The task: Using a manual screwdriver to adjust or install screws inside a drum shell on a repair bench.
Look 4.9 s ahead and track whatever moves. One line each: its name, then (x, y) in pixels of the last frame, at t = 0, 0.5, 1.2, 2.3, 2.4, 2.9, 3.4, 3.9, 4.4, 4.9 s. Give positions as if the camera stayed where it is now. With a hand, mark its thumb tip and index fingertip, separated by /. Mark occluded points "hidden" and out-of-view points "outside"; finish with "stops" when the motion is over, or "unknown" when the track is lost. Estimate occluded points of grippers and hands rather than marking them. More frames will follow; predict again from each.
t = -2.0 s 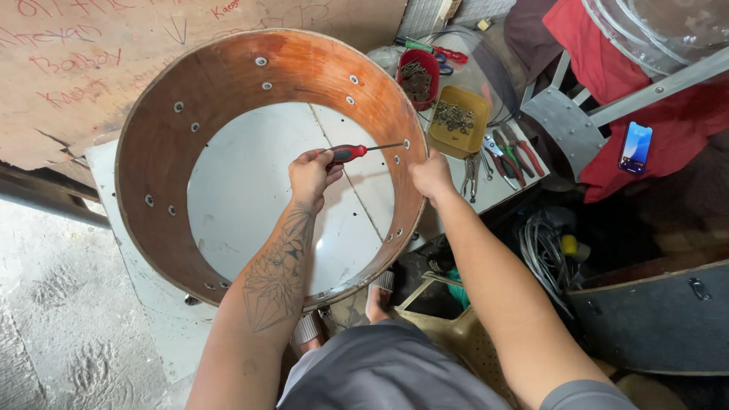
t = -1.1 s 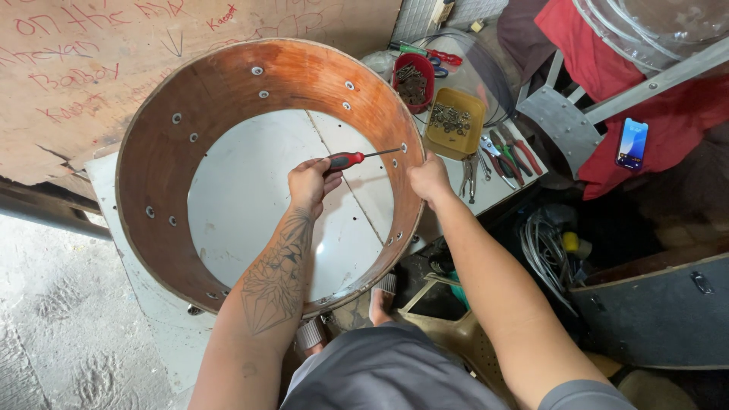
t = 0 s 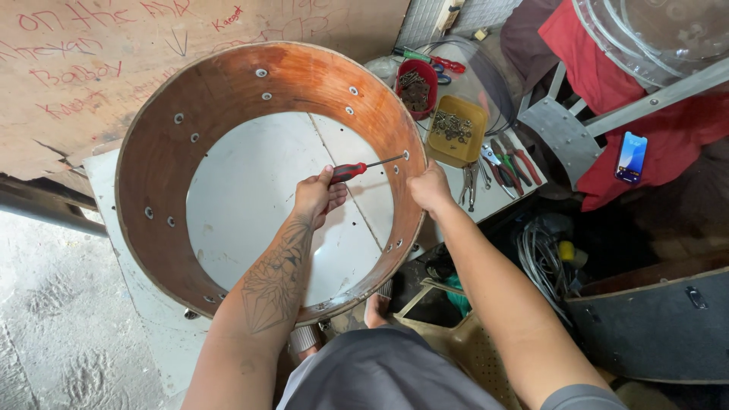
wooden drum shell: (271, 183) (290, 189) (300, 202) (294, 202) (290, 195) (278, 203) (218, 213) (184, 202) (319, 174) (302, 186)
red and black screwdriver: (359, 169) (354, 166) (372, 181) (375, 294) (373, 296) (417, 300) (433, 287) (403, 280) (510, 267) (454, 277)
left hand: (329, 165)/(335, 179) (325, 159)/(332, 176) (349, 202)/(336, 194) (234, 318)/(259, 322) (227, 316)/(256, 320) (168, 333)/(194, 291) (63, 365)/(58, 311) (131, 286)/(65, 244) (346, 168)/(319, 184) (423, 208)/(408, 204)
right hand: (408, 185)/(410, 167) (407, 177)/(410, 164) (371, 195)/(371, 167) (374, 306)/(363, 286) (377, 299)/(360, 285) (385, 308)/(390, 286) (396, 290)/(398, 261) (371, 286)/(376, 264) (479, 249)/(490, 237) (426, 279)/(436, 267)

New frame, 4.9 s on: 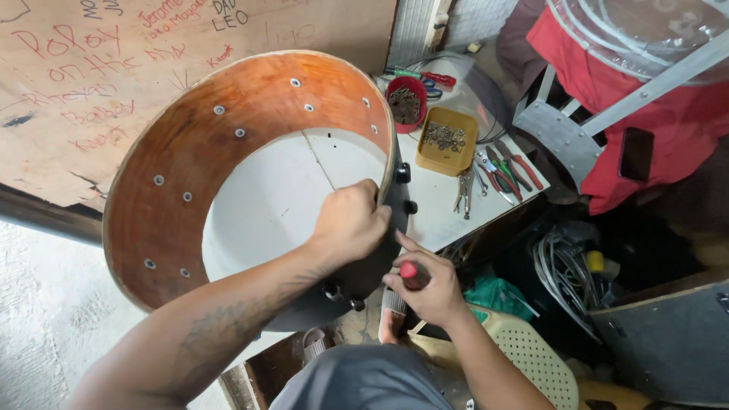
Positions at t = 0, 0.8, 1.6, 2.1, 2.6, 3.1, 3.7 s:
red and black screwdriver: (412, 274) (428, 259) (277, 146) (325, 147) (337, 163) stops
left hand: (383, 208)/(372, 207) (396, 211)/(383, 207) (255, 159)/(252, 154) (305, 157)/(305, 152) (316, 172)/(316, 163) (317, 172)/(319, 162) (309, 164)/(322, 176)
right hand: (384, 276)/(396, 265) (411, 268)/(422, 254) (377, 224)/(384, 196) (388, 185)/(396, 159) (383, 172)/(391, 146) (384, 176)/(390, 155) (380, 177)/(392, 154)

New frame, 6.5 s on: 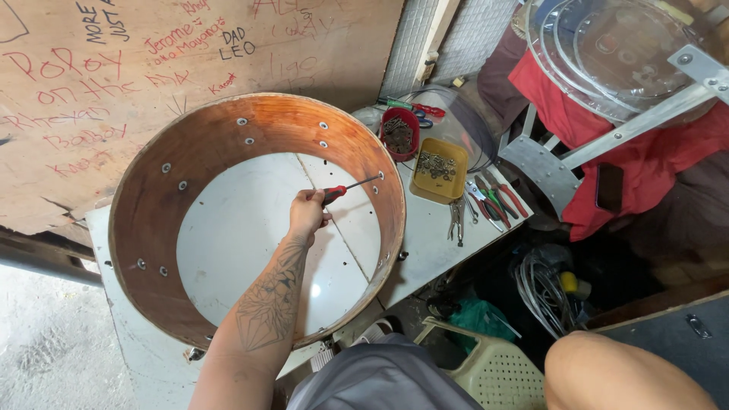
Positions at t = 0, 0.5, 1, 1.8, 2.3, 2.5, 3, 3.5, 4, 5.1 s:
wooden drum shell: (257, 222) (257, 222) (257, 222) (259, 217) (261, 215) (262, 217) (262, 211) (270, 209) (264, 212) (254, 225)
red and black screwdriver: (339, 190) (340, 189) (341, 189) (342, 186) (343, 185) (343, 185) (322, 165) (327, 180) (341, 182) (336, 185)
left hand: (320, 191)/(318, 194) (320, 190)/(318, 194) (316, 187)/(321, 194) (316, 183)/(321, 194) (323, 191)/(319, 190) (328, 193)/(320, 186) (307, 171)/(297, 168) (306, 184)/(302, 181) (322, 183)/(318, 184) (308, 187)/(310, 190)

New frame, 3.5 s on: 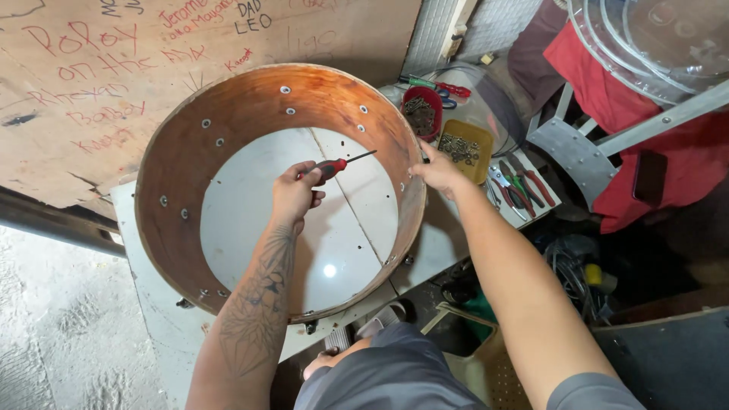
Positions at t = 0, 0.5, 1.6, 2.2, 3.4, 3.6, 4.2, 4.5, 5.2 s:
wooden drum shell: (280, 194) (275, 197) (265, 210) (264, 212) (265, 212) (265, 213) (265, 210) (266, 211) (268, 201)
red and black screwdriver: (338, 165) (353, 168) (347, 170) (346, 179) (348, 179) (347, 180) (348, 176) (334, 172) (346, 177)
left hand: (316, 170)/(312, 166) (333, 169)/(329, 169) (319, 172)/(321, 175) (318, 180)/(328, 195) (321, 180)/(326, 183) (323, 183)/(327, 183) (322, 175)/(325, 178) (311, 170)/(314, 174) (324, 170)/(325, 177)
right hand: (406, 172)/(417, 139) (409, 195)/(406, 177) (397, 186)/(405, 150) (400, 185)/(398, 169) (405, 186)/(403, 168) (405, 188)/(403, 171) (399, 175)/(402, 165) (422, 213)/(416, 213) (396, 243)/(402, 223)

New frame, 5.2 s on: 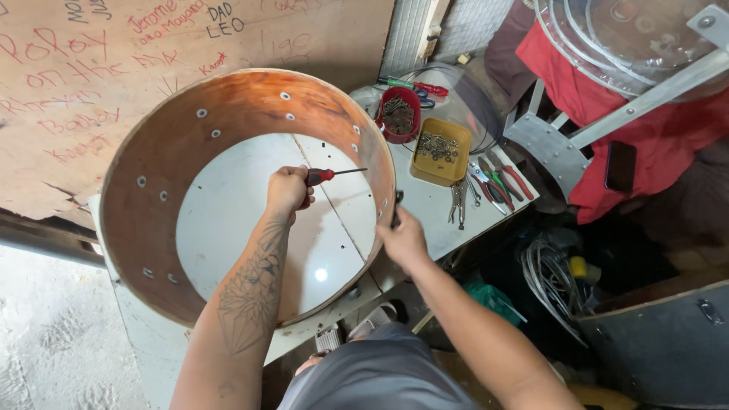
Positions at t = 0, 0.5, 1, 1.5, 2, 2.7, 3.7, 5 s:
red and black screwdriver: (326, 174) (335, 175) (340, 175) stops
left hand: (304, 168)/(306, 175) (308, 174)/(312, 180) (312, 173)/(318, 179) (305, 174)/(318, 182) (312, 175)/(320, 185) stops
right hand: (374, 237)/(380, 217) (389, 183)/(392, 163) (391, 191)/(390, 167) (392, 190)/(390, 167) (390, 190)/(388, 167) (386, 174)/(399, 144) (385, 171)/(386, 141) (384, 170)/(398, 151)

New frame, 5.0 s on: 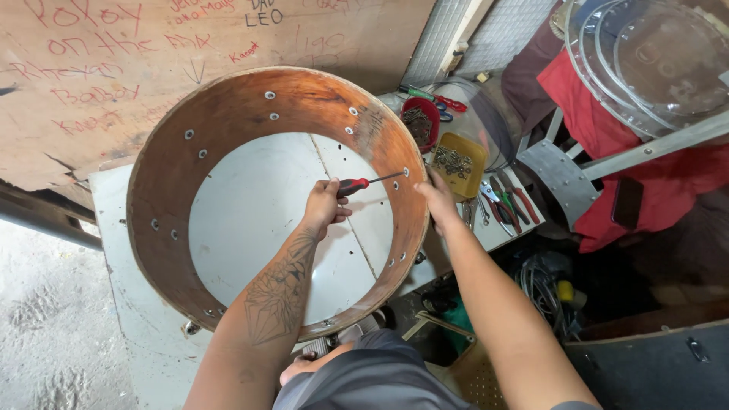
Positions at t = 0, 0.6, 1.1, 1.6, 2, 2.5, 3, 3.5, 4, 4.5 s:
wooden drum shell: (278, 205) (275, 201) (275, 202) (276, 202) (279, 204) (276, 202) (275, 195) (258, 202) (249, 210) (248, 211)
red and black screwdriver: (361, 183) (361, 184) (361, 185) (361, 183) (362, 183) (339, 180) (335, 174) (342, 179) stops
left hand: (333, 179)/(335, 185) (338, 183)/(337, 189) (339, 186)/(338, 185) (341, 185)/(340, 182) (341, 182)/(341, 181) (321, 177)/(318, 181) (315, 167)/(310, 171) (322, 181)/(316, 179) (318, 179)/(318, 180) (317, 177)/(318, 178)
right hand: (412, 184)/(424, 166) (412, 189)/(414, 175) (412, 190)/(414, 178) (411, 191)/(412, 179) (412, 190)/(414, 179) (407, 267)/(412, 263) (394, 261)/(408, 257) (401, 180)/(408, 164) (392, 184)/(391, 163) (394, 187)/(391, 165)

